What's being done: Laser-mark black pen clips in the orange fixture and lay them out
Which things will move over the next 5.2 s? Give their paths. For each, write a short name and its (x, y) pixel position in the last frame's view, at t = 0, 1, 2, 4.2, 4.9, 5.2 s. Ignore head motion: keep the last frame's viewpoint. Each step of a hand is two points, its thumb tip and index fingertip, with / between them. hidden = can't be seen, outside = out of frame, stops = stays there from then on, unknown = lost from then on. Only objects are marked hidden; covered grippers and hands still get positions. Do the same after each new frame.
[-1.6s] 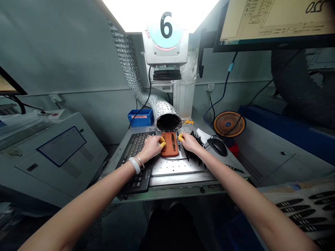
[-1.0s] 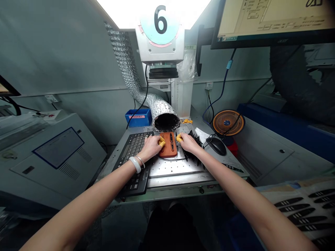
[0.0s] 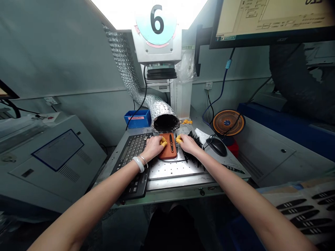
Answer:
black pen clip: (172, 143) (166, 142) hidden hidden outside outside
left hand: (165, 143)/(164, 144) (164, 139)/(164, 139) (141, 142)/(142, 142) unknown
right hand: (179, 141)/(178, 142) (174, 140)/(174, 141) (173, 143)/(173, 142) unknown

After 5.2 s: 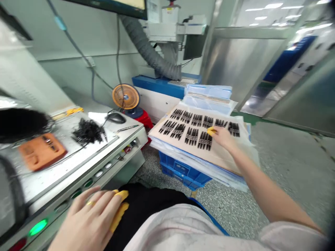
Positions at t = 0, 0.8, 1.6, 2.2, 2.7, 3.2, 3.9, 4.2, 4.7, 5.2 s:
black pen clip: hidden hidden (104, 139) (90, 144) (84, 149) (81, 147) (62, 147) (54, 149) stops
right hand: (209, 132)/(207, 131) (117, 145)/(113, 145) (107, 137)/(109, 137) (92, 142)/(92, 141) (83, 146)/(87, 143) (82, 143)/(82, 142) (67, 141)/(65, 144) (60, 143)/(58, 146) stops

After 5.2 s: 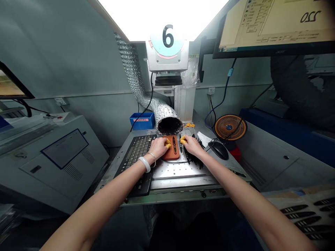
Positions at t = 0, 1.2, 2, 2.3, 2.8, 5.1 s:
black pen clip: (174, 145) (169, 141) hidden hidden hidden outside
left hand: (169, 145)/(168, 146) (169, 137)/(168, 139) (154, 141)/(153, 142) (144, 139)/(145, 139) (146, 140)/(148, 140) unknown
right hand: (184, 142)/(182, 142) (178, 142)/(178, 142) (177, 143)/(176, 143) (175, 145)/(175, 144) (181, 145)/(179, 142) unknown

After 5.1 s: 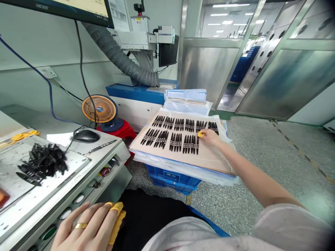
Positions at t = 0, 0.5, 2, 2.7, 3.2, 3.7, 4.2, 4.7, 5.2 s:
black pen clip: hidden hidden hidden hidden (30, 162) outside outside outside outside
right hand: (201, 136)/(199, 136) (198, 135)/(196, 135) (52, 156)/(48, 156) (63, 154)/(56, 153) (45, 158)/(44, 157) outside outside (9, 193)/(14, 195) (4, 184)/(5, 186)

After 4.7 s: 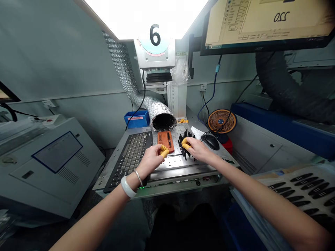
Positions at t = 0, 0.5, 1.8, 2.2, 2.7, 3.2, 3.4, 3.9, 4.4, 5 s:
black pen clip: (170, 140) (170, 140) (169, 140) (161, 139) hidden hidden hidden (152, 160) (207, 183) hidden
black pen clip: (184, 149) (178, 139) (174, 139) (170, 140) (170, 142) (169, 141) stops
left hand: (168, 153)/(167, 155) (160, 147)/(158, 149) (168, 137)/(167, 137) (160, 133)/(160, 135) (152, 138)/(150, 140) (139, 138)/(140, 139) (140, 138)/(142, 138) (154, 149)/(156, 151) (194, 195)/(195, 195) outside
right hand: (185, 145)/(185, 147) (181, 137)/(180, 138) (177, 136)/(175, 137) (172, 137)/(172, 137) (171, 138)/(171, 138) (169, 140)/(169, 138) (172, 140)/(171, 137) (180, 146)/(177, 144) (214, 178)/(211, 175) (312, 247)/(300, 242)

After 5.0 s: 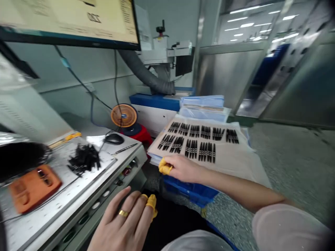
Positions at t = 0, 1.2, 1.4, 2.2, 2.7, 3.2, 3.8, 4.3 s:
black pen clip: hidden (217, 152) (218, 160) hidden hidden hidden hidden hidden
black pen clip: hidden hidden hidden hidden (85, 162) (70, 161) (67, 163) (60, 166)
left hand: (142, 217)/(152, 208) (149, 208)/(154, 200) (147, 215)/(151, 214) unknown
right hand: (164, 169)/(162, 171) (223, 143)/(219, 144) (195, 142)/(193, 144) (90, 159)/(91, 160) (88, 161)/(90, 162) (74, 160)/(71, 160) (69, 163)/(63, 164) (66, 165)/(60, 166)

